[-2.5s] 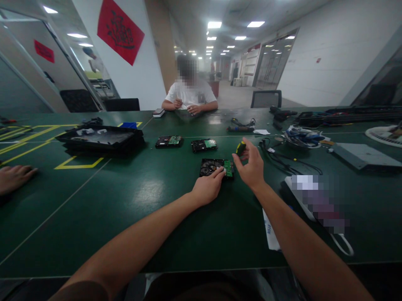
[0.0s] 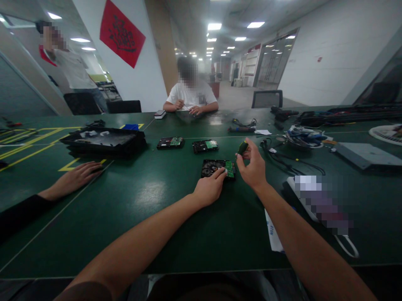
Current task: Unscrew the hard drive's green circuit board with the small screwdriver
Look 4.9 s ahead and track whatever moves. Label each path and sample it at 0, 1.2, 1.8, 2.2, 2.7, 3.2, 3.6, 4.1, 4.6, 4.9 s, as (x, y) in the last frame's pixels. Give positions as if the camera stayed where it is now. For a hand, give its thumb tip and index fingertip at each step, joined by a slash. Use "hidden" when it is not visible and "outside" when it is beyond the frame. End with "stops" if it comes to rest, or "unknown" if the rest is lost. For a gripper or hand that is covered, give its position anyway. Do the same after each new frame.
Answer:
right hand: (239, 155)/(246, 138) (239, 155)/(247, 138) (239, 155)/(246, 138) (238, 156)/(245, 138) (239, 156)/(248, 137) (240, 154)/(247, 138) (242, 155)/(248, 137) (241, 155)/(243, 140) (241, 155)/(242, 141) (242, 155)/(239, 145)

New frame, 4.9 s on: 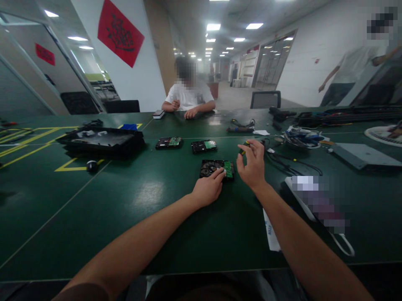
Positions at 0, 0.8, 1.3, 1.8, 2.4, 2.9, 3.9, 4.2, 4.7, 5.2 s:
right hand: (241, 155)/(238, 145) (239, 156)/(234, 146) (238, 156)/(233, 147) (236, 156)/(231, 146) (235, 156)/(229, 148) (236, 155)/(232, 146) (241, 143)/(239, 137) (242, 140)/(238, 145) (245, 139)/(238, 146) (248, 137)/(237, 145)

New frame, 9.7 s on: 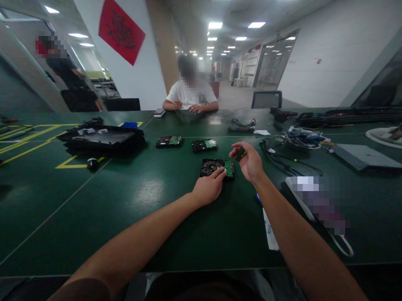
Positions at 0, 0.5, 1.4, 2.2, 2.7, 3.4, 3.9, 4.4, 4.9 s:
left hand: (222, 183)/(227, 171) (222, 183)/(222, 162) (222, 184)/(226, 172) stops

